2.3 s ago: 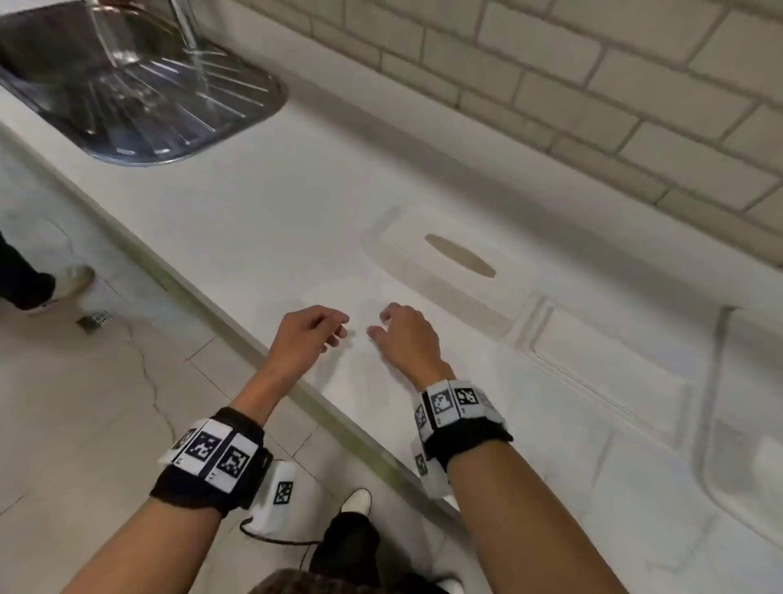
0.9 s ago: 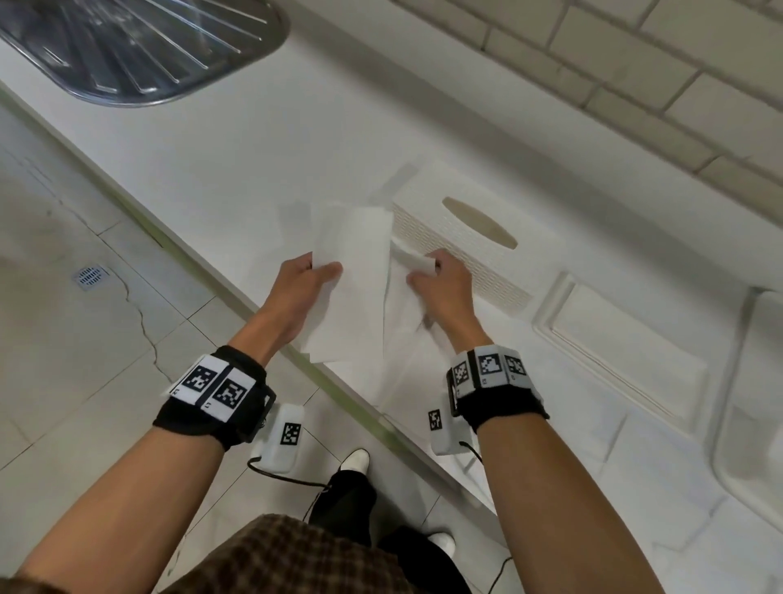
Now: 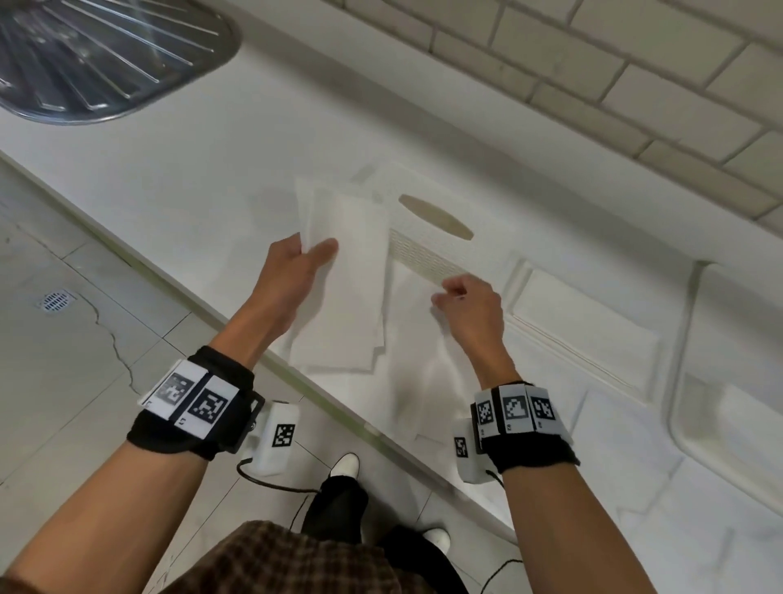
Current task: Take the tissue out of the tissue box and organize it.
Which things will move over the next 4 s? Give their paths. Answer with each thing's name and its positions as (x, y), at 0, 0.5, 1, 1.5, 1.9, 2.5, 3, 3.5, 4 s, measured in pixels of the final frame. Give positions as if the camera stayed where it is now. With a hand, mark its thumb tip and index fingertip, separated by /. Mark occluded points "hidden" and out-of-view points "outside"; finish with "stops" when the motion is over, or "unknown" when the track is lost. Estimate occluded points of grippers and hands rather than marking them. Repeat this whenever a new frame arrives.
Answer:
stack of white folded tissues: (344, 277) (335, 285) (374, 294) (338, 290) (348, 293) (422, 280) (426, 277) (424, 287) (431, 274)
left hand: (335, 241)/(341, 241) (328, 253)/(337, 258) (349, 230)/(383, 236) (331, 258)/(334, 247) (340, 262)/(344, 250) (431, 267)/(423, 245) (417, 282)/(416, 257) (421, 295)/(414, 261) (415, 292)/(411, 261)
right hand: (434, 292)/(443, 281) (438, 314)/(439, 300) (388, 243)/(392, 235) (385, 359)/(387, 312) (457, 283)/(461, 274) (431, 262)/(438, 252) (433, 287)/(438, 267) (428, 292)/(437, 267) (434, 293)/(442, 267)

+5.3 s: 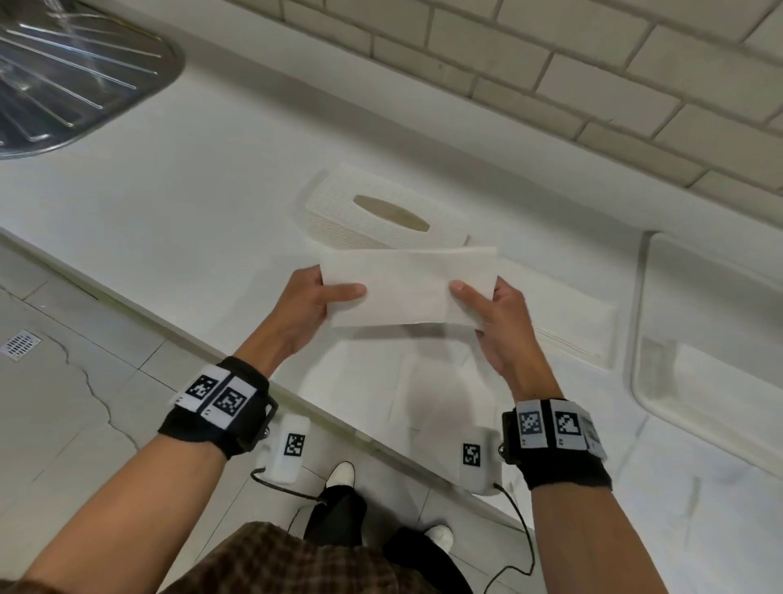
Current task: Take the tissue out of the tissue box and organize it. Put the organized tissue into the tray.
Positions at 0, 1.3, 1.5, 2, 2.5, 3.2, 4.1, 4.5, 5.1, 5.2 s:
stack of white folded tissues: (409, 287) (531, 275) (617, 276) (615, 290) (614, 290) (698, 344) stops
stack of white folded tissues: hidden hidden hidden hidden hidden (466, 368) (400, 308) (510, 350) (492, 339) (490, 345)
left hand: (367, 293)/(365, 273) (424, 266)/(430, 255) (502, 262)/(504, 251) (507, 274)/(504, 260) (507, 265)/(498, 238) (486, 336)/(475, 305) (397, 282)/(403, 272) (496, 273)/(501, 284) (500, 307)/(503, 300) (497, 311)/(499, 306)
right hand: (453, 286)/(454, 274) (532, 301)/(540, 286) (611, 300)/(628, 284) (606, 315)/(616, 302) (593, 322)/(612, 306) (493, 350)/(505, 336) (496, 338)/(505, 332) (539, 317)/(546, 313) (575, 415)/(606, 385) (576, 415)/(599, 391)

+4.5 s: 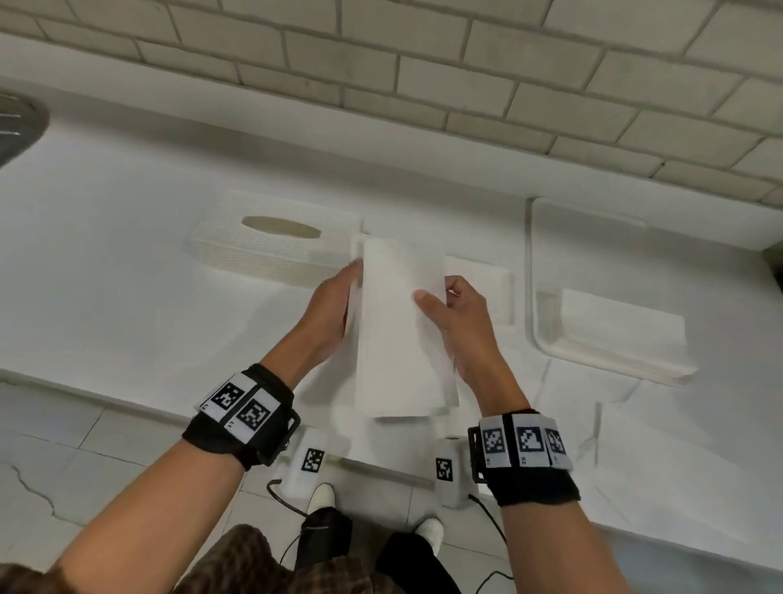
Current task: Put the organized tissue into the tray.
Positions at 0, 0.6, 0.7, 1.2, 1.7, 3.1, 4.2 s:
stack of white folded tissues: (401, 328) (388, 323) (388, 329) (389, 308) (400, 340) (424, 308) (413, 299)
single white folded tissue: hidden (482, 403) (481, 402) (475, 336) hidden hidden hidden
left hand: (370, 262)/(384, 271) (387, 292)/(391, 285) (386, 296)/(390, 291) (387, 275)/(392, 269) (396, 302)/(401, 289) (382, 272)/(394, 265) (401, 294)/(395, 264)
right hand: (417, 293)/(425, 287) (489, 374)/(512, 341) (490, 375)/(508, 348) (488, 296)/(500, 289) (436, 344)/(442, 311) (468, 272)/(466, 253) (417, 303)/(419, 283)

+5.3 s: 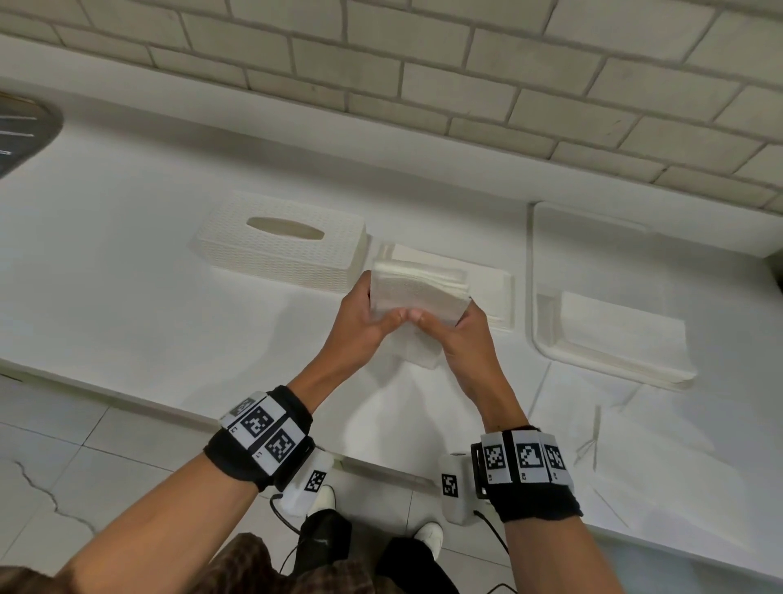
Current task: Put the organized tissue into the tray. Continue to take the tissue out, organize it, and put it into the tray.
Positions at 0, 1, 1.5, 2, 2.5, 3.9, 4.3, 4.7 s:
stack of white folded tissues: (417, 306) (409, 329) (404, 338) (404, 334) (402, 336) (454, 277) (471, 287) (471, 287)
left hand: (410, 308)/(400, 277) (375, 319)/(377, 304) (366, 342)/(362, 321) (353, 335)/(359, 316) (350, 330)/(354, 315) (405, 274)/(395, 277) (493, 259)/(500, 251) (564, 338)/(576, 340)
right hand: (414, 311)/(422, 287) (450, 330)/(449, 315) (439, 352)/(441, 335) (444, 351)/(442, 338) (449, 354)/(448, 338) (497, 295)/(509, 294) (594, 315)/(591, 307) (611, 453)/(620, 409)

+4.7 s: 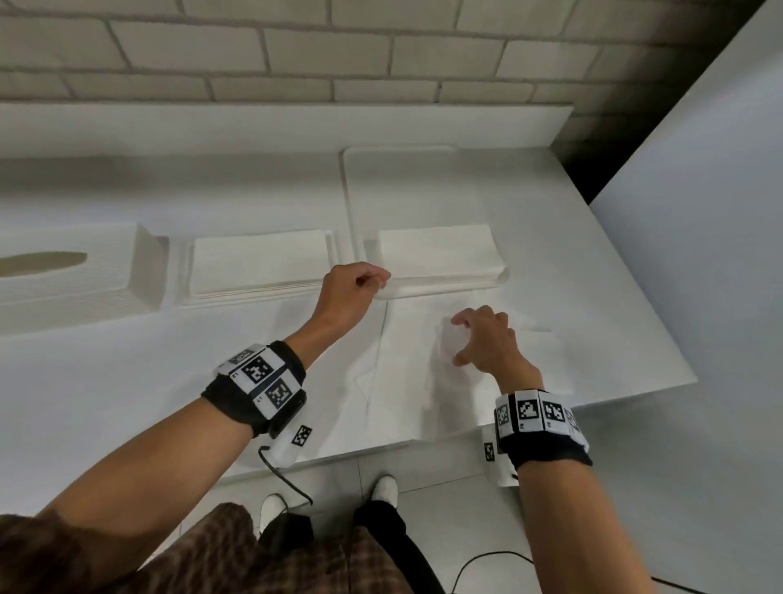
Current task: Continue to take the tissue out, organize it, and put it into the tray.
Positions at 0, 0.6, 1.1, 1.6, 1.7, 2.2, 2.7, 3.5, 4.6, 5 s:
stack of white folded tissues: (459, 361) (443, 348) (396, 315) (395, 318) (391, 318) (403, 322) (346, 318) (373, 330) (329, 297) (297, 314)
single white folded tissue: hidden hidden hidden hidden hidden hidden hidden hidden (390, 355) (333, 315)
left hand: (374, 278)/(388, 275) (385, 288)/(389, 291) (396, 297)/(401, 291) (391, 287)/(400, 286) (385, 285)/(397, 283) (393, 270)/(409, 279) (333, 290)/(344, 275) (369, 303)/(375, 296) (319, 281)/(326, 265) (314, 288)/(330, 279)
right hand: (455, 362)/(455, 320) (451, 325)/(471, 312) (499, 317)/(517, 308) (501, 319)/(512, 315) (507, 306)/(513, 295) (428, 279)/(430, 272) (422, 342)/(436, 311) (420, 281)/(427, 285) (402, 340)/(404, 302) (338, 292)/(324, 269)

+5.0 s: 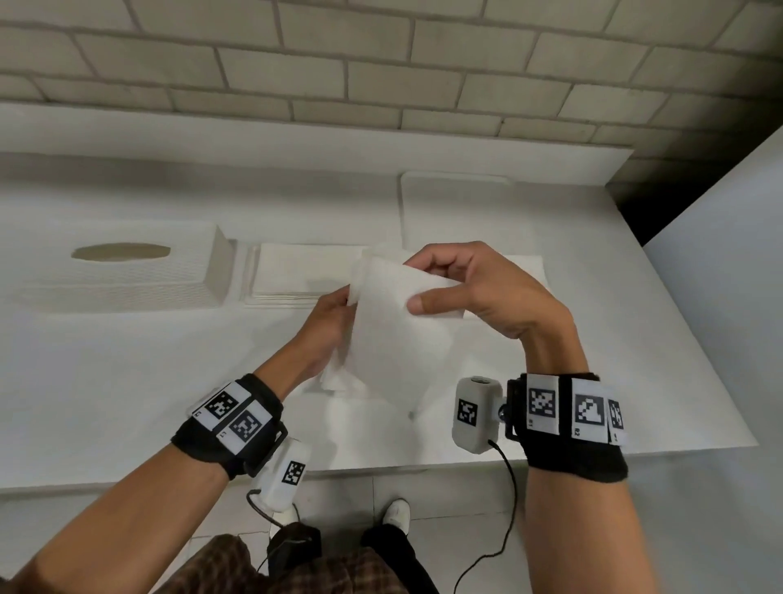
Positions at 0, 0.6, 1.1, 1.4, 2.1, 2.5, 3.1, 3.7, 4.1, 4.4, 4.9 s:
stack of white folded tissues: (357, 325) (365, 306) (359, 307) (360, 305) (351, 308) (354, 311) (348, 325) (332, 330) (330, 335) (332, 335) (328, 306)
left hand: (377, 302)/(390, 295) (355, 296)/(358, 279) (354, 315)/(346, 287) (351, 312)/(335, 282) (343, 318)/(332, 289) (340, 314)/(334, 288) (295, 332)/(307, 311) (292, 340)/(291, 318) (283, 350)/(289, 326) (281, 340)/(283, 322) (269, 298)/(267, 289)
right hand: (410, 309)/(401, 286) (371, 305)/(389, 272) (356, 322)/(359, 299) (362, 320)/(361, 304) (349, 317)/(352, 298) (354, 311)/(357, 293) (390, 316)/(387, 305) (368, 341)/(371, 327) (370, 349)/(369, 333) (371, 342)/(371, 329) (388, 306)/(387, 294)

